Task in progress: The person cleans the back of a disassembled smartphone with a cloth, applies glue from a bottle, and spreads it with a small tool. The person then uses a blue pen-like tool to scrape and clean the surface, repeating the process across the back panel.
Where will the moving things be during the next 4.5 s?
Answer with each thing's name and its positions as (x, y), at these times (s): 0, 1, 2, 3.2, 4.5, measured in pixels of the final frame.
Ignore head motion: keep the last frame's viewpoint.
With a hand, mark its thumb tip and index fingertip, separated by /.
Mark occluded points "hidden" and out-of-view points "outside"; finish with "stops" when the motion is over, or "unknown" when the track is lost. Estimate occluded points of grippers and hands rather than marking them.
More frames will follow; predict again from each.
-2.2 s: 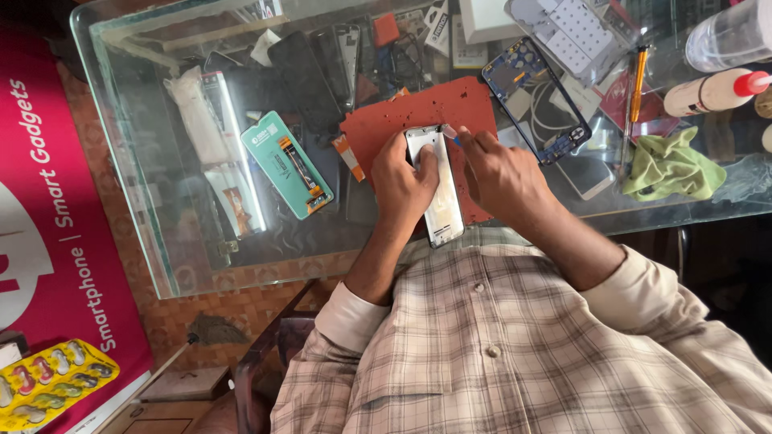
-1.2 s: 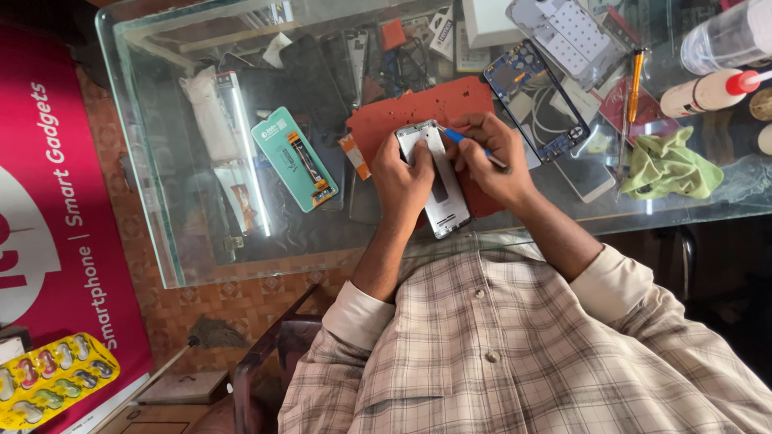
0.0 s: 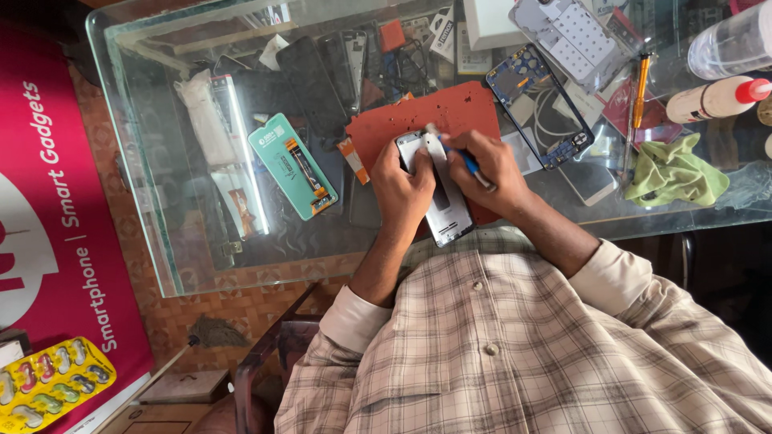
white smartphone chassis: (435, 189) (437, 191) (436, 185) (433, 165) (441, 185)
blue pen-like scraper tool: (470, 165) (470, 169) (477, 154) (502, 253) (469, 164)
left hand: (423, 150)/(421, 146) (425, 148)/(422, 146) (427, 146)/(422, 144) (411, 146)/(404, 136) (429, 146)/(426, 143)
right hand: (453, 151)/(450, 139) (449, 155)/(448, 146) (448, 141)/(456, 139) (486, 242)/(482, 232) (448, 157)/(447, 143)

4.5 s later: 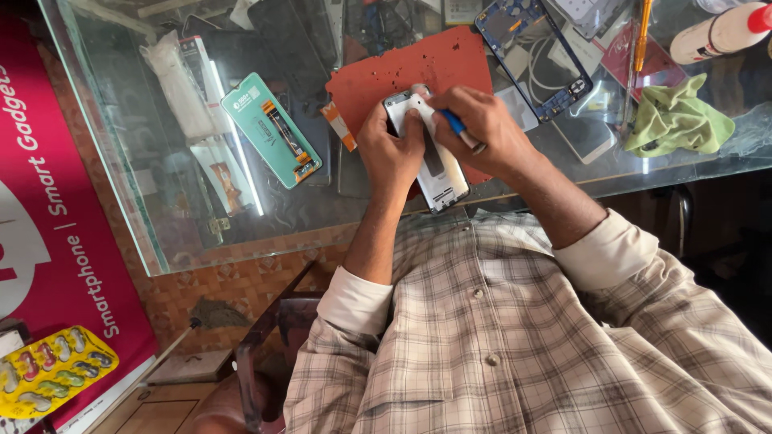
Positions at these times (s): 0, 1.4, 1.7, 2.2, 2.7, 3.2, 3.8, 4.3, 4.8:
white smartphone chassis: (428, 151) (429, 151) (428, 152) (429, 152) (429, 149) (424, 127) (421, 135) (425, 150) (419, 149)
blue pen-like scraper tool: (456, 125) (466, 117) (464, 118) (492, 154) (510, 180) (490, 238) (563, 155) (615, 118) (615, 118)
left hand: (413, 109)/(410, 106) (414, 113)/(411, 112) (415, 112)/(411, 110) (413, 112)/(410, 112) (412, 111)/(409, 112) (403, 111)/(389, 96) (406, 104)/(399, 95) (406, 111)/(403, 111) (411, 109)/(409, 106)
right hand: (433, 120)/(431, 103) (437, 103)/(435, 95) (435, 105)/(432, 98) (470, 143)/(467, 147) (488, 173)/(489, 178) (469, 228)/(464, 215) (544, 169)/(544, 145) (537, 174)/(542, 164) (523, 171)/(536, 164)

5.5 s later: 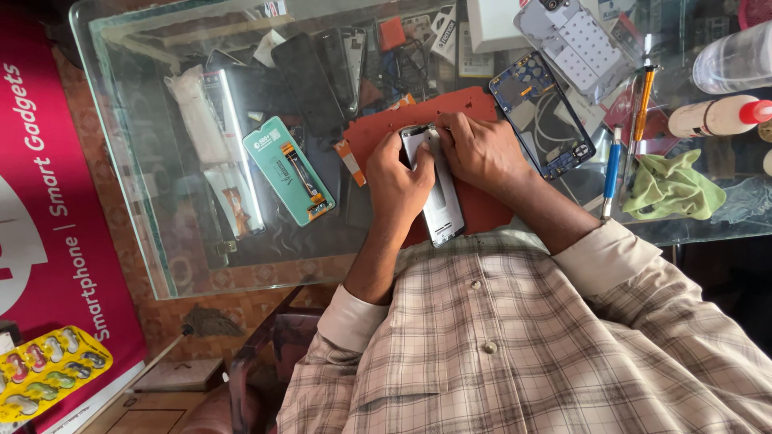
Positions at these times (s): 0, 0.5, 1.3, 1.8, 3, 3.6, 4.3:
right hand: (439, 132)/(445, 122) (442, 138)/(445, 126) (490, 187)/(489, 178) (445, 138)/(449, 132) (480, 228)/(484, 225) (445, 141)/(450, 131) (459, 184)/(475, 187)

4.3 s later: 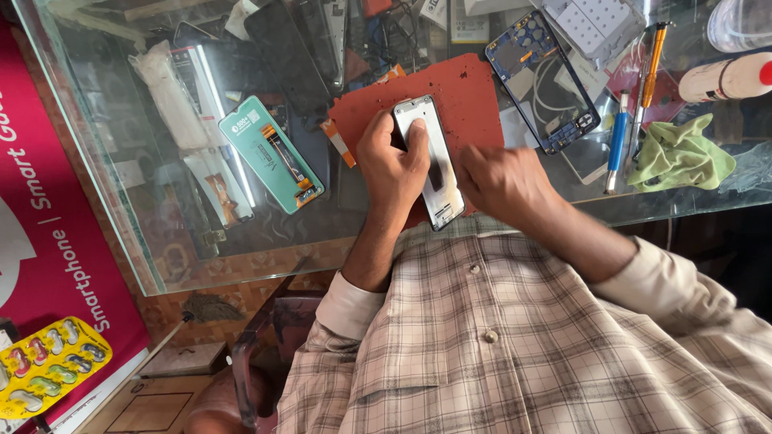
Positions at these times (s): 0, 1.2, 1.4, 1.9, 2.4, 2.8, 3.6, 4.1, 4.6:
white smartphone chassis: (431, 163) (413, 160) (414, 161) (418, 163) (416, 165) (418, 147) (405, 148) (409, 147) (412, 148)
left hand: (421, 121)/(417, 118) (402, 152)/(375, 158) (401, 154)/(376, 159) (406, 157)/(380, 163) (408, 163)/(379, 173) (407, 143)/(383, 143) (414, 146)/(390, 150) stops
right hand: (455, 165)/(471, 168) (463, 142)/(466, 137) (463, 141)/(464, 136) (465, 146)/(464, 133) (477, 177)/(478, 174) (442, 136)/(451, 144) (412, 133)/(413, 122) (413, 115)/(414, 109) (418, 116)/(419, 103)

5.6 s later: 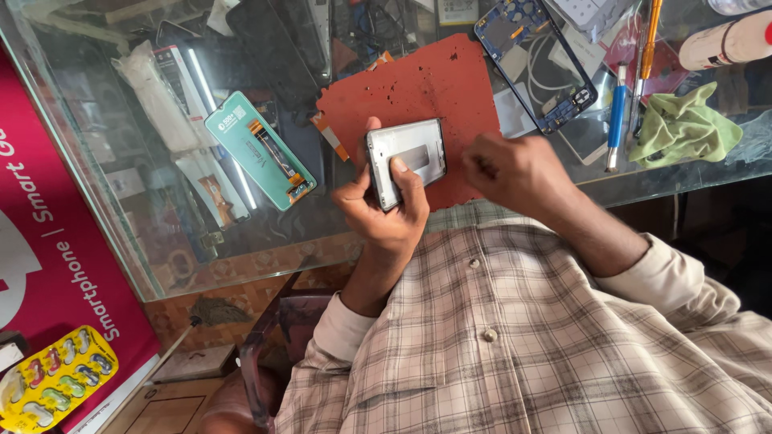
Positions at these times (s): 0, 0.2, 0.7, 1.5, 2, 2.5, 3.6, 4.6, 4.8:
white smartphone chassis: (405, 159) (395, 166) (376, 154) (392, 158) (399, 140) (403, 131) (404, 132) (388, 147) (389, 151)
left hand: (392, 169)/(365, 182) (380, 165)/(353, 174) (367, 183)/(326, 160) (383, 192)/(354, 172) (409, 176)/(380, 146) (417, 174)/(386, 128) (423, 175)/(390, 129) (422, 165)/(401, 153) (426, 169)/(420, 168)
right hand: (469, 163)/(476, 157) (513, 125)/(520, 118) (452, 119)/(458, 116) (470, 113)/(474, 112) (431, 106)/(432, 98) (417, 93)/(420, 86) (420, 109)/(423, 103) (454, 161)/(460, 154) (451, 160)/(455, 153)

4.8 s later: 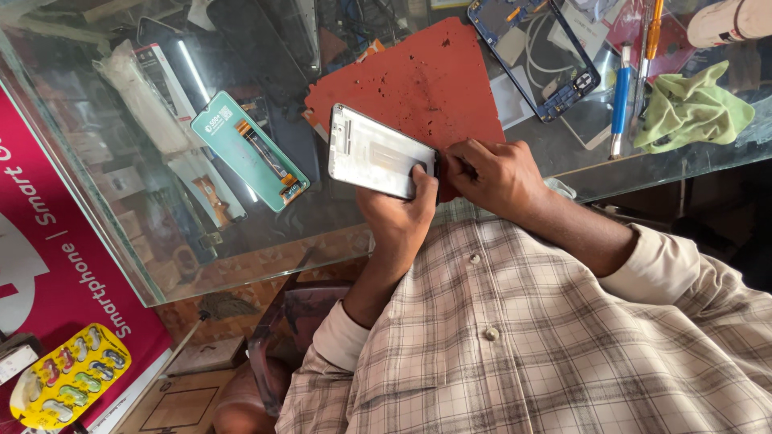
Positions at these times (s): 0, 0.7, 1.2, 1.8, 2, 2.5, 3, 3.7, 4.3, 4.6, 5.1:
white smartphone chassis: (381, 153) (379, 154) (387, 159) (371, 150) (369, 155) (374, 159) (381, 168) (373, 164) (367, 128) (395, 148) (389, 142)
blue pen-like scraper tool: (620, 100) (620, 100) (620, 100) (620, 100) (620, 100) (620, 100) (488, 178) (462, 167) (461, 173) (465, 187) (466, 192)
left hand: (420, 170)/(415, 169) (420, 168)/(417, 172) (425, 173)/(419, 172) (407, 173)/(353, 133) (402, 169)/(347, 128) (408, 169)/(370, 131) (416, 169)/(364, 132) (412, 164)/(366, 130) (389, 138)/(306, 123) (399, 139)/(382, 129) (399, 145)/(386, 126)
right hand: (446, 158)/(451, 151) (445, 159)/(447, 151) (450, 169)/(458, 161) outside outside (637, 117)/(653, 118) (484, 188)/(481, 151) (455, 171)/(444, 143) (457, 173)/(437, 152) (467, 195)/(447, 174) (458, 190)/(434, 165)

